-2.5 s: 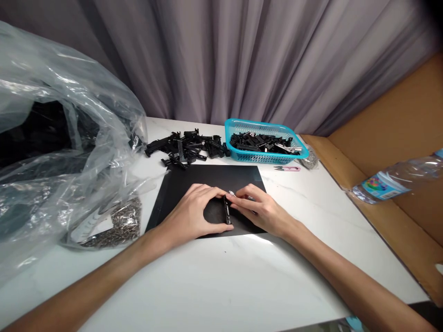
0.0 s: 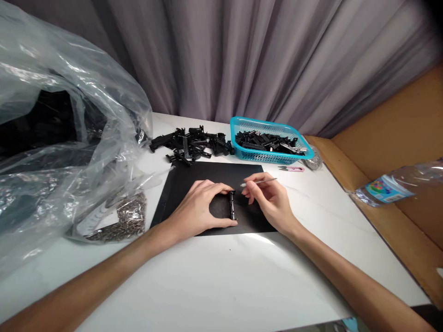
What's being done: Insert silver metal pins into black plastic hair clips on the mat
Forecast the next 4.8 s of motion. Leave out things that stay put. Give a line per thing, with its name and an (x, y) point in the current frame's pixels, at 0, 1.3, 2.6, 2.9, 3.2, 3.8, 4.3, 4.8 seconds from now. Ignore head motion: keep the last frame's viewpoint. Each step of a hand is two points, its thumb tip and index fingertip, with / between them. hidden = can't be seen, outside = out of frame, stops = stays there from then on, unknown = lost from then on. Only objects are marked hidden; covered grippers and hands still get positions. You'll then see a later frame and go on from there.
black plastic hair clip: (232, 206) (232, 205) (233, 175) hidden hidden hidden hidden hidden
thin silver metal pick tool: (259, 182) (250, 189) hidden hidden hidden hidden hidden hidden
left hand: (237, 225)/(233, 195) (236, 224)/(233, 193) (210, 189)/(210, 161) (179, 172)/(184, 165) (181, 172)/(183, 174) (179, 157)/(177, 160) (183, 161)/(181, 163) (186, 163)/(184, 165)
right hand: (250, 184)/(246, 187) (240, 191)/(237, 195) (233, 181)/(231, 169) (258, 135)/(263, 129) (217, 196)/(212, 191) (206, 212)/(199, 199) (204, 215)/(195, 196) (211, 201)/(205, 203)

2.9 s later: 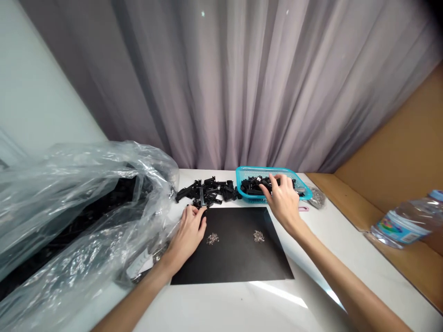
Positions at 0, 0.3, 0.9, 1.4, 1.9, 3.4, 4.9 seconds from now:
black plastic hair clip: hidden hidden hidden hidden hidden (234, 223) (238, 236)
left hand: (203, 217)/(207, 210) (204, 217)/(206, 219) (204, 207)/(203, 210) (206, 209)/(205, 211) (209, 210)/(207, 213) (237, 239)/(230, 226) (240, 247)/(242, 219)
right hand: (263, 184)/(267, 177) (233, 239)/(229, 234) (225, 255)/(219, 242) (223, 258)/(216, 240) (228, 244)/(224, 246) (246, 238)/(242, 239) (244, 247)/(242, 250)

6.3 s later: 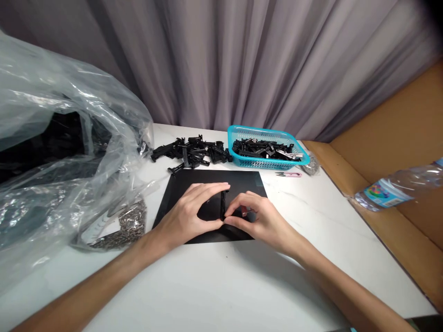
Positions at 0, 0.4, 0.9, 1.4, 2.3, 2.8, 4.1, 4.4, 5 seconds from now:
black plastic hair clip: (223, 205) (222, 207) (222, 212) (221, 206) (220, 203) (219, 205) (213, 191) (214, 194) (216, 196)
thin silver metal pick tool: hidden hidden hidden hidden (230, 211) (227, 216) (256, 198) (263, 192) (267, 192)
left hand: (219, 213)/(229, 189) (221, 214)/(229, 189) (220, 218)/(230, 196) (222, 218)/(227, 189) (228, 221)/(226, 191) (228, 223)/(224, 195) (223, 203)/(213, 182) (224, 206)/(214, 183) (226, 210)/(216, 185)
right hand: (225, 220)/(228, 220) (224, 220)/(229, 221) (223, 226)/(227, 227) (234, 209)/(231, 215) (236, 206)/(231, 211) (232, 214)/(228, 219) (252, 201)/(242, 195) (250, 194)/(249, 195) (251, 201)/(258, 199)

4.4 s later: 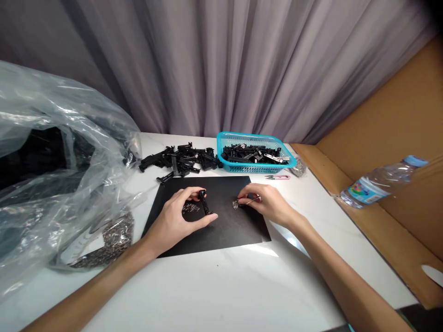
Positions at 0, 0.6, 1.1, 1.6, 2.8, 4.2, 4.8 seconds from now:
black plastic hair clip: (205, 203) (207, 205) (207, 207) (208, 207) (209, 208) (217, 218) (217, 218)
thin silver metal pick tool: (253, 198) (258, 197) (253, 196) (248, 195) hidden (228, 209) (229, 211)
left hand: (215, 215)/(205, 192) (217, 218)/(206, 194) (217, 220)/(208, 196) (218, 221)/(209, 196) (218, 222)/(209, 197) (221, 236)/(217, 203) (222, 237)/(220, 202)
right hand: (241, 200)/(240, 202) (242, 208)/(249, 205) (245, 195)/(237, 194) (255, 199)/(239, 196) (245, 198)/(236, 195) (224, 222)/(227, 218) (221, 218)/(225, 218)

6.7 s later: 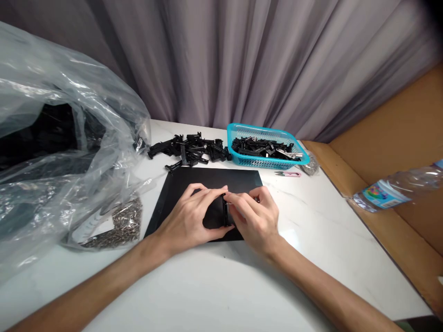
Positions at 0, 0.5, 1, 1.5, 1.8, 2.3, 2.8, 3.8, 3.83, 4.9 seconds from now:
thin silver metal pick tool: (237, 204) (236, 200) (233, 215) (242, 189) (241, 191) (240, 191) (240, 193) (251, 189) (249, 193) (231, 200)
left hand: (229, 221)/(230, 191) (228, 223)/(227, 194) (229, 224)/(225, 199) (228, 227)/(222, 196) (228, 230)/(223, 198) (228, 232)/(225, 199) stops
right hand: (238, 198)/(224, 199) (236, 196)/(229, 191) (233, 201)/(223, 195) (235, 191)/(232, 186) (226, 196)/(228, 200) (226, 198)/(229, 202) (224, 199)/(231, 203) (249, 181)/(238, 192) (247, 183)/(238, 195) (237, 192)/(230, 204)

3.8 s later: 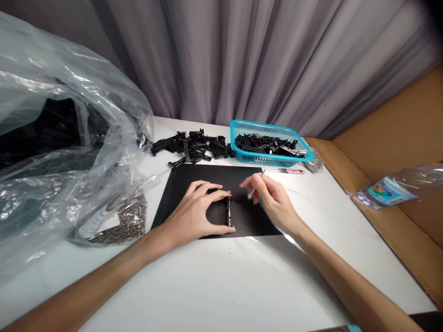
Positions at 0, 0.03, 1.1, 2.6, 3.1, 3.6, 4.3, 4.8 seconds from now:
thin silver metal pick tool: (255, 185) (253, 189) (236, 196) (235, 200) hidden hidden (261, 180) (235, 197)
right hand: (254, 177)/(242, 188) (252, 179)/(242, 191) (242, 188)/(235, 200) (245, 190)/(236, 197) (250, 182)/(245, 195) (235, 196)/(234, 204) (256, 183)/(241, 190) (242, 189)/(236, 195)

